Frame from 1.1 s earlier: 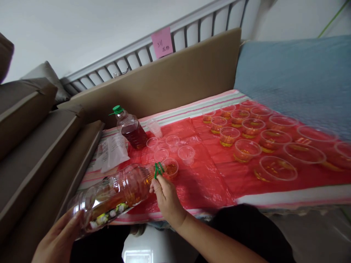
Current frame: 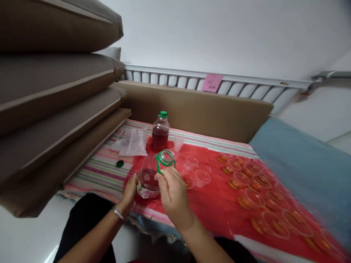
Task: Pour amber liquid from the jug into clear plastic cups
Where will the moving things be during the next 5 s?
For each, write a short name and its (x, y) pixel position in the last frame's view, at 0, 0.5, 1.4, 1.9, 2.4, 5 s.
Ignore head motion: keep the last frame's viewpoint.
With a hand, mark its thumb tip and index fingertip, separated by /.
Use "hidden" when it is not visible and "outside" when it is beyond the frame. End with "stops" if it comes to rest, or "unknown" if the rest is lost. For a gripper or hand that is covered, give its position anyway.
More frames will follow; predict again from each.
open clear jug with green handle and label: (152, 175) (147, 173) (146, 171) (146, 171) (146, 171) (153, 170)
clear plastic cup: (188, 181) (188, 181) (228, 174) (211, 151) (210, 150) (218, 151)
left hand: (139, 171)/(143, 171) (149, 172)/(143, 151) (148, 173)/(140, 156) unknown
right hand: (160, 174)/(156, 183) (179, 179)/(176, 171) (233, 181)/(232, 187) (214, 152)/(212, 154) (210, 150)/(211, 147) (179, 169)/(175, 175)

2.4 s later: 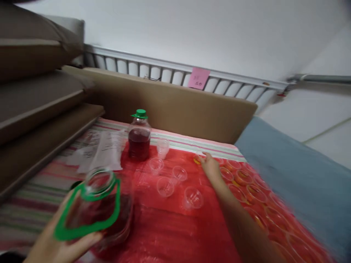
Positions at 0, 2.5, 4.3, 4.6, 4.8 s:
open clear jug with green handle and label: (103, 212) (110, 218) (106, 212) (104, 213) (103, 214)
right hand: (200, 158)/(200, 154) (159, 203)/(153, 214) (160, 198)/(154, 208) stops

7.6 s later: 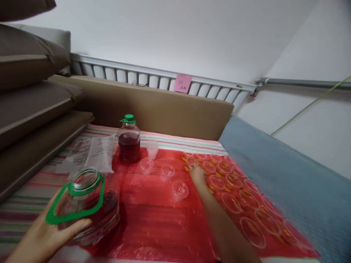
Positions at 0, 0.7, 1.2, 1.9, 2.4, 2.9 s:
open clear jug with green handle and label: (91, 208) (79, 223) (86, 220) (126, 213) (135, 205) (137, 203)
left hand: (87, 213)/(80, 186) (60, 214)/(74, 191) (78, 215)/(101, 208) (95, 211)/(98, 203) (109, 204)/(103, 196) (114, 205)/(107, 193)
right hand: (191, 167)/(191, 167) (83, 217)/(82, 221) (93, 178)/(90, 182) (173, 205)/(169, 219) (182, 197)/(176, 211) (184, 196)/(178, 210)

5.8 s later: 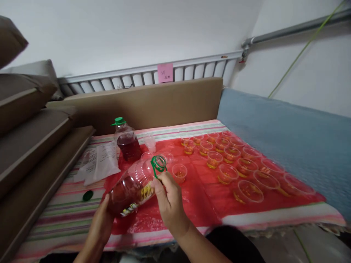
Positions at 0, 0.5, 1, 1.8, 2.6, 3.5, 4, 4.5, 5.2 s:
open clear jug with green handle and label: (134, 187) (102, 203) (104, 199) (107, 197) (101, 201) (103, 202) (103, 199) (114, 199) (119, 194)
clear plastic cup: (179, 173) (179, 173) (180, 173) (196, 158) stops
clear plastic cup: (167, 159) (167, 159) (167, 159) (167, 159) (168, 173) stops
left hand: (113, 191)/(122, 187) (110, 204)/(99, 178) (104, 198)/(95, 177) (104, 199)/(94, 177) (104, 199)/(92, 177) (92, 208)/(101, 203) (90, 210)/(110, 203) (93, 206)/(99, 200) (98, 201)/(96, 199)
right hand: (156, 179)/(155, 189) (84, 210)/(86, 216) (179, 181)/(178, 174) (195, 162)/(196, 159) (167, 177)/(167, 179) (104, 174)/(111, 182) (110, 163)/(114, 174) (143, 183)/(140, 194) (155, 182)/(151, 191)

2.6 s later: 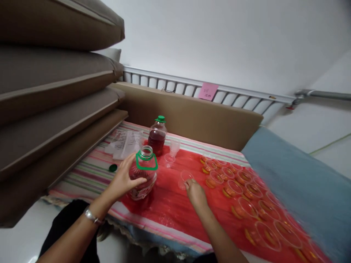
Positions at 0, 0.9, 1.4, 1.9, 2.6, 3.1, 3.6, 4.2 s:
open clear jug with green handle and label: (141, 176) (145, 178) (151, 176) (152, 179) (152, 178) (154, 176) stops
left hand: (144, 176)/(139, 154) (127, 179)/(130, 178) (128, 179)/(140, 181) (132, 177)/(131, 175) (132, 175)/(128, 173) (138, 173)/(130, 168) unknown
right hand: (186, 183)/(185, 185) (168, 157)/(166, 166) (187, 153)/(181, 162) (186, 178)/(179, 186) (187, 182)/(180, 188) stops

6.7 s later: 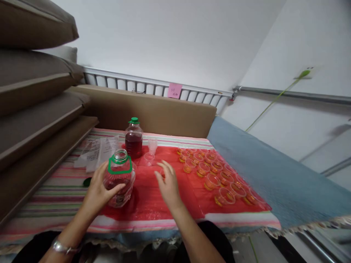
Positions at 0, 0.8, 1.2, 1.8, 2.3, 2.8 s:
open clear jug with green handle and label: (120, 181) (120, 181) (121, 181) (119, 180) (118, 180) (110, 188)
clear plastic cup: (163, 176) (191, 179) (195, 178) (192, 179) stops
clear plastic cup: (149, 159) (149, 159) (149, 159) (150, 160) (159, 177) (145, 180)
left hand: (122, 181)/(110, 161) (121, 183)/(109, 162) (122, 183)/(110, 162) (122, 184)/(110, 163) (119, 184)/(105, 163) (91, 201)/(95, 201)
right hand: (157, 172)/(156, 164) (191, 182)/(190, 183) (198, 182)/(197, 179) (149, 165)/(149, 162) (160, 184)/(160, 178) (105, 174)/(112, 178)

